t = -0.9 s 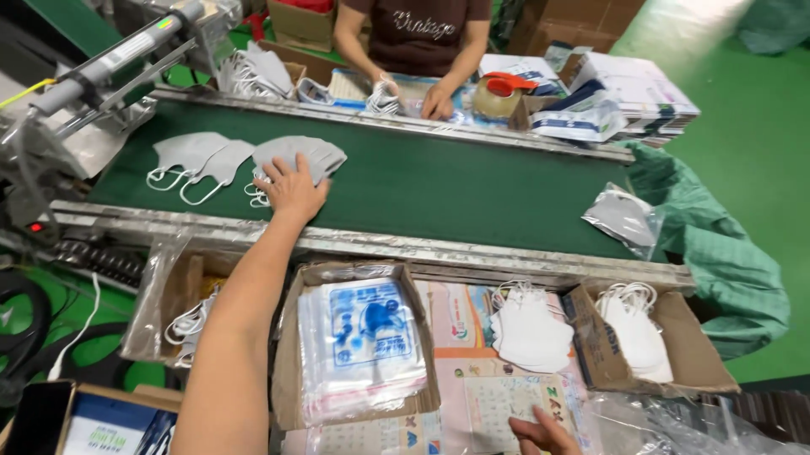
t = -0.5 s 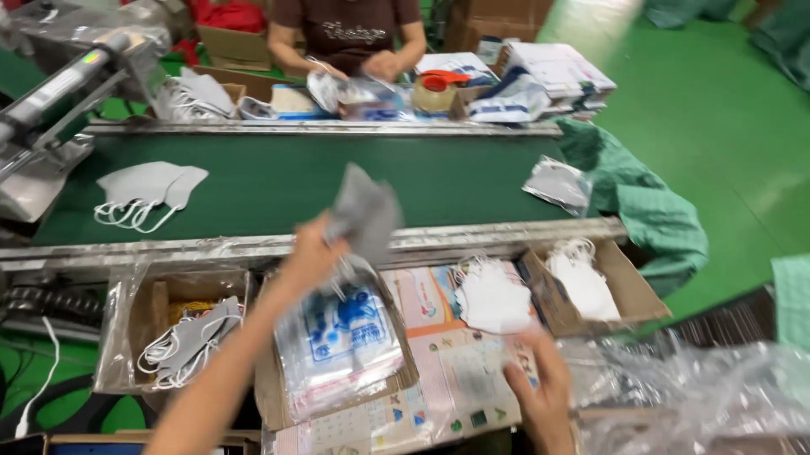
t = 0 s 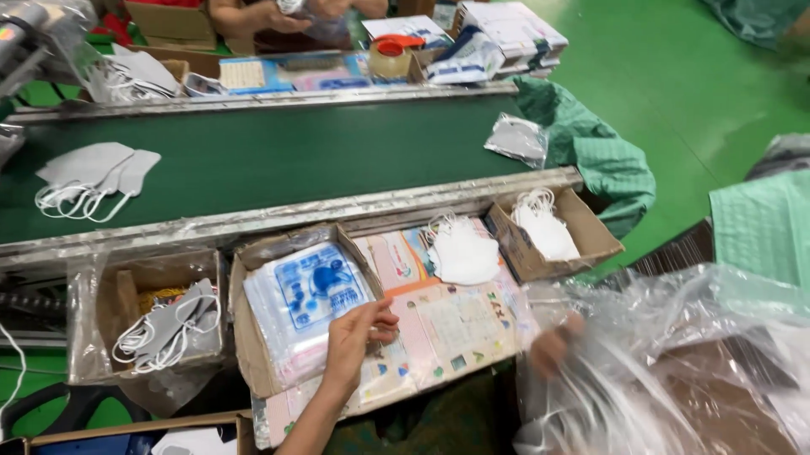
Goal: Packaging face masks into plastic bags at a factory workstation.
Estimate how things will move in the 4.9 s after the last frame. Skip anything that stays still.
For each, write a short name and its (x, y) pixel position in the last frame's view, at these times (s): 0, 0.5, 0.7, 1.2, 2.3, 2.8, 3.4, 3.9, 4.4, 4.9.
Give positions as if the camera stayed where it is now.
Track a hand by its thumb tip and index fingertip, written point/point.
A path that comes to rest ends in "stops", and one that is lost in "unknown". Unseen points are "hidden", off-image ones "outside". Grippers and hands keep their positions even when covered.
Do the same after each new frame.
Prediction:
stack of gray face masks: (595, 385) (447, 299) (449, 336) (445, 342) (471, 335) (474, 315) (475, 334) (458, 364) (458, 402) (468, 395)
clear plastic bag: hidden hidden hidden hidden (325, 294) (426, 299) (446, 328) (458, 366) (459, 391) (468, 382)
left hand: (367, 305)/(388, 301) (430, 332)/(426, 317) (442, 355)/(431, 316) (446, 355)/(432, 297) (349, 282)/(348, 280) (407, 307)/(404, 293) (422, 341)/(420, 332) (468, 390)/(469, 364) (470, 391)/(478, 361) (463, 370)/(471, 322)
right hand: (509, 311)/(513, 290) (464, 324)/(506, 287) (460, 349)/(479, 292) (440, 353)/(437, 313) (459, 353)/(470, 328) (458, 327)/(462, 313) (494, 361)/(501, 344) (468, 381)/(473, 376) (469, 393)/(471, 379) (495, 342)/(495, 329)

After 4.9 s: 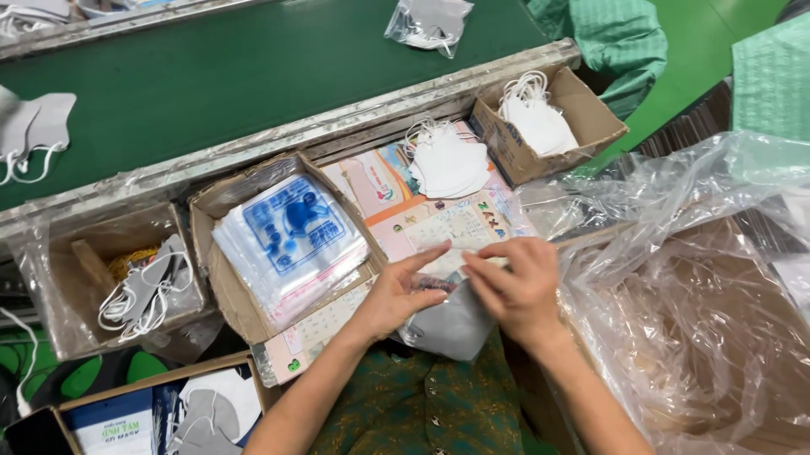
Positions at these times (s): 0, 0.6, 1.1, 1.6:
stack of gray face masks: (449, 322) (445, 324) (458, 306) (465, 327)
clear plastic bag: (448, 310) (448, 315) (463, 299) (465, 317)
left hand: (443, 297)/(447, 246) (440, 310)/(436, 250) (448, 296)/(443, 243) (426, 287)/(442, 264)
right hand: (472, 266)/(470, 253) (659, 241)/(645, 250) (658, 288)/(672, 277) (514, 300)/(496, 279)

